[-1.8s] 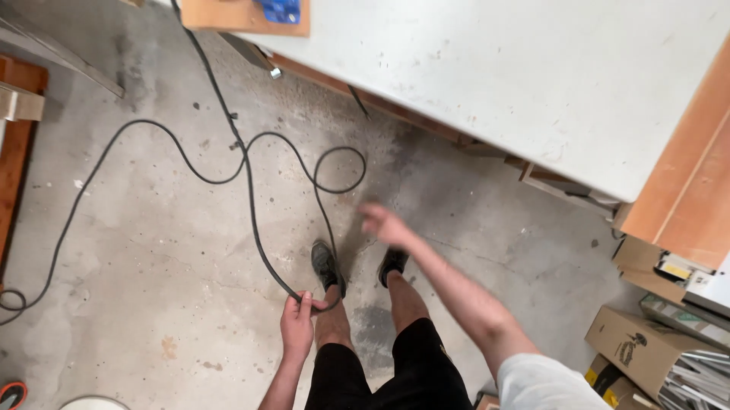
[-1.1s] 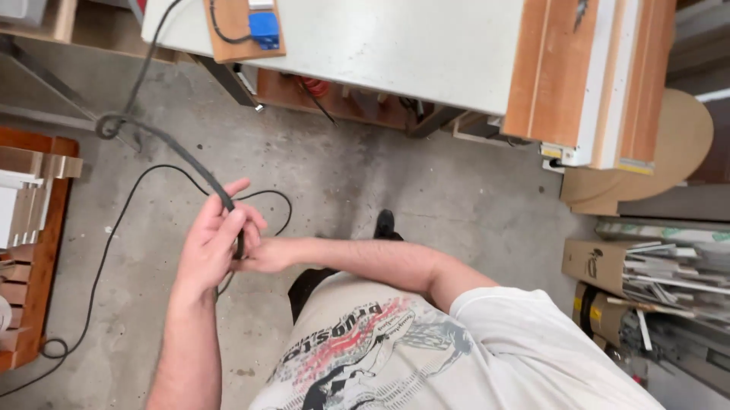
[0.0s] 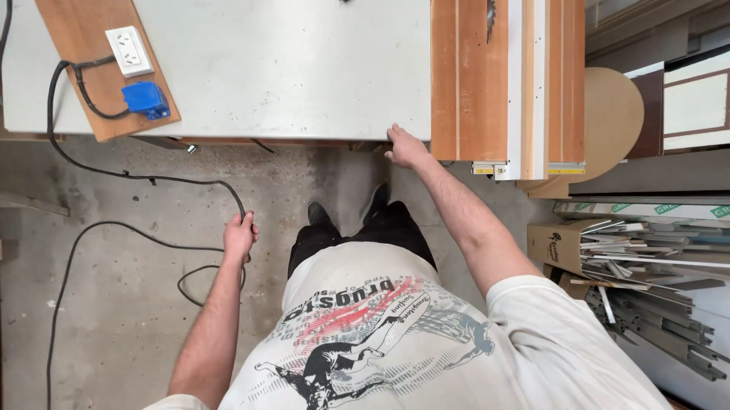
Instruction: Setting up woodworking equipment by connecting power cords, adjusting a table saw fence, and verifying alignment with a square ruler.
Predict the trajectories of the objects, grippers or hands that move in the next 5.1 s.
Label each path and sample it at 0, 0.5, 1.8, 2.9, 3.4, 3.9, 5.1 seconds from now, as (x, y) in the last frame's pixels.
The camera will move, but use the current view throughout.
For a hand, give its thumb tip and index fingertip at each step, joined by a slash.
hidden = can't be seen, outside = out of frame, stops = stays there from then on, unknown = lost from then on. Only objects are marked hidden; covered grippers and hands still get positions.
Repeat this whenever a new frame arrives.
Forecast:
black extension cord: (243, 216) (244, 209) (153, 258) (65, 309) (182, 217) stops
wooden board with socket and blue switch: (108, 59) (108, 59) (108, 59) (108, 59) (108, 59) (108, 59) (154, 35)
left hand: (249, 214)/(251, 214) (250, 204)/(253, 204) (124, 268)/(135, 267) (33, 318)/(41, 331) (224, 179)/(223, 180) (270, 136)/(256, 119) (174, 45)/(135, 39)
right hand: (386, 155)/(390, 131) (393, 156)/(387, 134) (275, 154)/(287, 115) (283, 151)/(295, 119) (297, 161)/(292, 166) (337, 134)/(338, 140) outside

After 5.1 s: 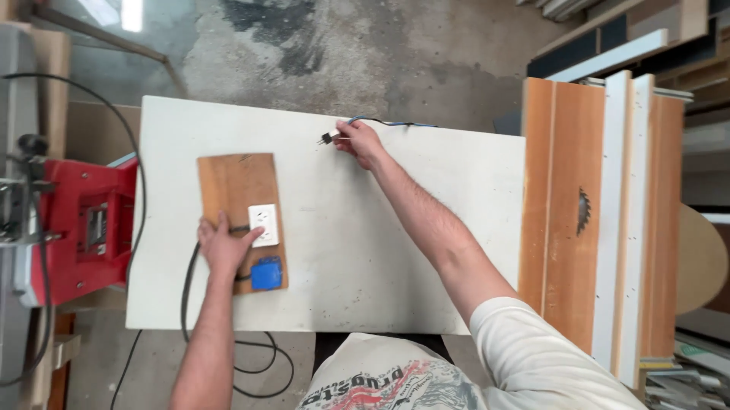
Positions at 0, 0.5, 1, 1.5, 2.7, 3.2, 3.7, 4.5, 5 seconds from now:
wooden board with socket and blue switch: (243, 219) (301, 162) (318, 144) (320, 145) (336, 145) stops
plug with thin blue cable: (330, 137) (342, 130) (343, 139) (342, 138) (359, 119) (347, 126) (347, 136) stops
left hand: (262, 228)/(221, 213) (321, 170)/(283, 147) (324, 171)/(296, 154) (335, 207)/(291, 181) (367, 126)/(364, 112) (353, 132)/(345, 124) (422, 253)/(415, 250) outside/(542, 405) outside
right hand: (337, 123)/(338, 127) (344, 130)/(350, 119) (346, 146)/(345, 130) (339, 147)/(334, 132) (448, 327)/(452, 318) (442, 371)/(439, 367) (483, 342)/(475, 348) (493, 359)/(476, 354) outside

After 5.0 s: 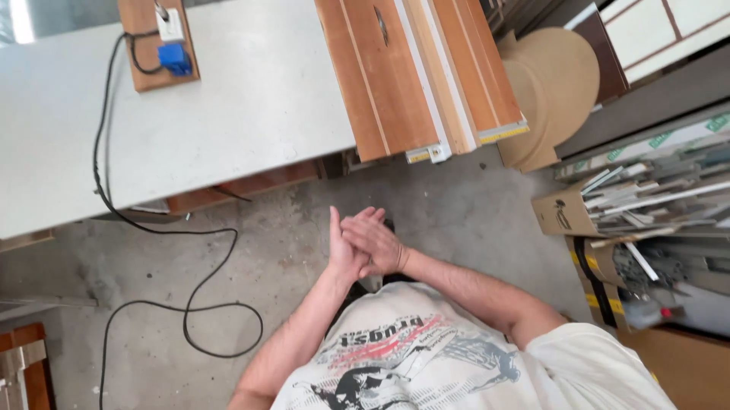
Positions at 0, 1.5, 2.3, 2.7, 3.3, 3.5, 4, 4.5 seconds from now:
left hand: (331, 208)/(375, 208) (428, 394)/(419, 397) outside outside outside outside outside outside
right hand: (360, 282)/(341, 234) outside outside outside outside outside unknown

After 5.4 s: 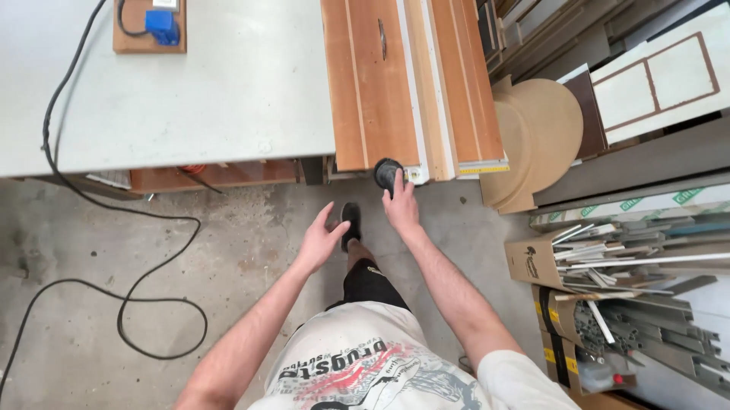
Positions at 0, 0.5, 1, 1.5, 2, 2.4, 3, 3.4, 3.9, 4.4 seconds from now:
black vacuum brush nozzle: (388, 174) (361, 43) (375, 98) outside (377, 40) (370, 43) (384, 3) outside outside outside
left hand: (350, 221)/(332, 204) (330, 142)/(314, 141) (282, 132)/(262, 121) (292, 140)/(271, 124) (291, 136)/(269, 119) (290, 132)/(267, 114) (291, 137)/(268, 121) (294, 138)/(273, 122) (293, 138)/(271, 124) (299, 134)/(278, 123)
right hand: (386, 191)/(399, 169) (357, 53)/(366, 33) (370, 111)/(381, 93) outside (368, 51)/(382, 37) (365, 50)/(380, 41) outside outside outside (367, 1)/outside

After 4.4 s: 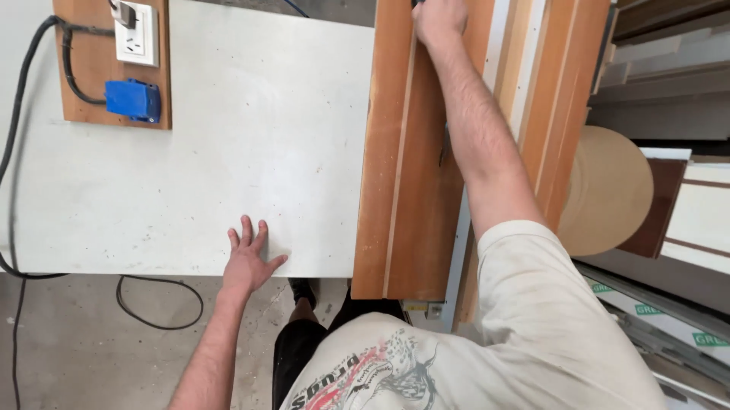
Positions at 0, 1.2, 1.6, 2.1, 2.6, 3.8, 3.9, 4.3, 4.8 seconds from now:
black vacuum brush nozzle: (417, 5) (371, 225) outside (401, 17) (369, 234) (420, 275) (428, 227) (398, 160) outside
left hand: (286, 257)/(263, 224) (273, 267)/(256, 222) (271, 276)/(260, 230) (272, 274)/(260, 230) (265, 264)/(255, 218) (265, 252)/(252, 207) (263, 257)/(251, 211) (266, 270)/(254, 223) (266, 268)/(255, 223)
right hand: (420, 23)/(429, 10) (361, 239)/(377, 216) (389, 7)/outside (394, 27)/outside (359, 250)/(378, 227) (412, 287)/(432, 270) (419, 241)/(439, 224) (392, 169)/(409, 151) outside

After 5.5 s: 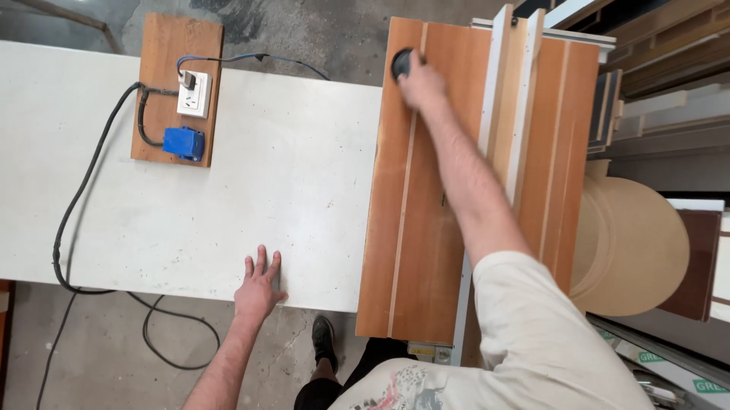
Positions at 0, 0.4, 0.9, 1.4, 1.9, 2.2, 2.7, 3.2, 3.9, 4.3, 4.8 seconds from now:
black vacuum brush nozzle: (405, 64) (382, 233) outside outside outside outside outside hidden hidden hidden hidden
left hand: (282, 296)/(275, 252) (281, 291)/(275, 246) (309, 374)/(307, 362) outside outside outside outside outside outside outside outside
right hand: (403, 77)/(419, 53) (375, 250)/(390, 226) outside outside outside outside outside outside outside outside outside

